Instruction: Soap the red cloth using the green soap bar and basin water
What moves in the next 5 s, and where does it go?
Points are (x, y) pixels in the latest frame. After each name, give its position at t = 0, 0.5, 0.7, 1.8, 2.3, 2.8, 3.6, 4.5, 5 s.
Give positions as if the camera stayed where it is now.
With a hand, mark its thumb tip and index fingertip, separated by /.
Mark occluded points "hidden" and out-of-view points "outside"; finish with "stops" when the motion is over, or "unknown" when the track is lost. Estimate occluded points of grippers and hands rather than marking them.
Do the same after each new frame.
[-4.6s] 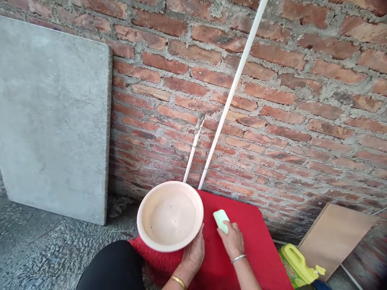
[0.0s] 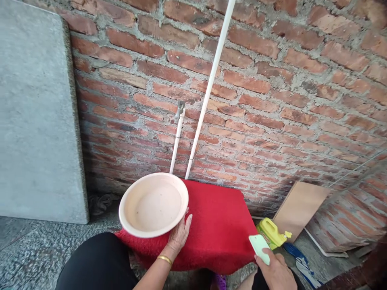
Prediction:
green soap bar: hidden (223, 223) (225, 219) (207, 202) (232, 203) (207, 198) (234, 199) (236, 199) (205, 190)

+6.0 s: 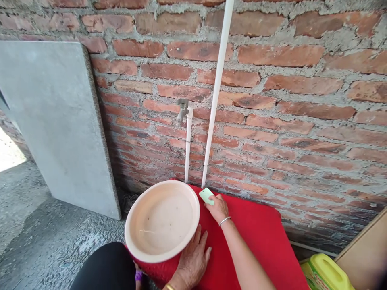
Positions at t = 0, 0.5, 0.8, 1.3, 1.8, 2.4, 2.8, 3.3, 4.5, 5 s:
green soap bar: (207, 197) (294, 224) (291, 227) (260, 218) (285, 224) (292, 236) (239, 230) (279, 232) (276, 239) (305, 251)
right hand: (207, 204)/(208, 199) (291, 225)/(292, 229) (289, 226)/(289, 230) (259, 227)/(259, 220) (285, 223)/(282, 225) (293, 239)/(293, 240) (239, 240)/(240, 233) (279, 235)/(280, 234) (274, 244)/(275, 241) (301, 251)/(306, 252)

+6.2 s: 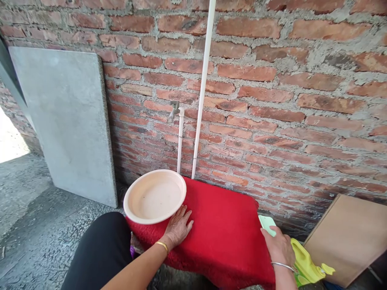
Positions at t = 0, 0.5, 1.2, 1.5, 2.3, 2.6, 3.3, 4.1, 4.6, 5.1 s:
green soap bar: (268, 226) (209, 205) (226, 205) (224, 203) (244, 216) (253, 225) (279, 255) (223, 233) (230, 239) (258, 248)
left hand: (190, 222)/(190, 211) (190, 222)/(191, 211) (190, 222)/(190, 211) (190, 222)/(190, 212) (190, 222)/(191, 212) (191, 223)/(191, 212) (190, 224)/(193, 216) (194, 267)/(201, 231) (195, 264)/(202, 231) (197, 266)/(202, 231)
right hand: (265, 226)/(270, 227) (209, 212)/(210, 207) (226, 210)/(228, 207) (223, 209)/(225, 205) (243, 221)/(245, 219) unknown

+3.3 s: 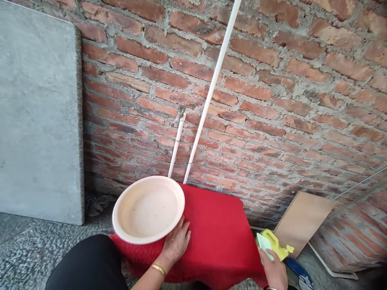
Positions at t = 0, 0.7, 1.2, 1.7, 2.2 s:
green soap bar: (265, 246) (219, 235) (226, 240) (249, 244) (250, 241)
left hand: (187, 231)/(188, 222) (193, 276)/(197, 237) (194, 271)/(198, 236) (196, 273)/(198, 237) (197, 274)/(199, 237)
right hand: (260, 245)/(259, 247) (220, 244)/(219, 234) (226, 247)/(226, 238) (243, 246)/(246, 241) (243, 242)/(246, 239)

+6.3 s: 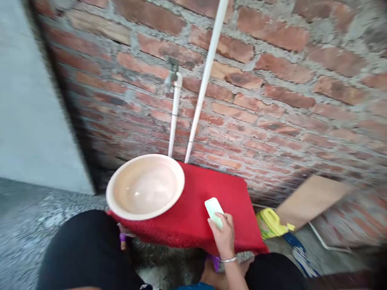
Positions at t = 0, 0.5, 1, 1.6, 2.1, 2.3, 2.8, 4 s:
green soap bar: (215, 212) (207, 208) (212, 195) (194, 169) (192, 178) (218, 183) (225, 192) (210, 210)
right hand: (212, 219)/(215, 215) (202, 212)/(205, 209) (208, 201)/(210, 197) (194, 174)/(197, 171) (192, 183)/(194, 180) (212, 185)/(216, 184) (221, 195)/(225, 195) (206, 218)/(210, 213)

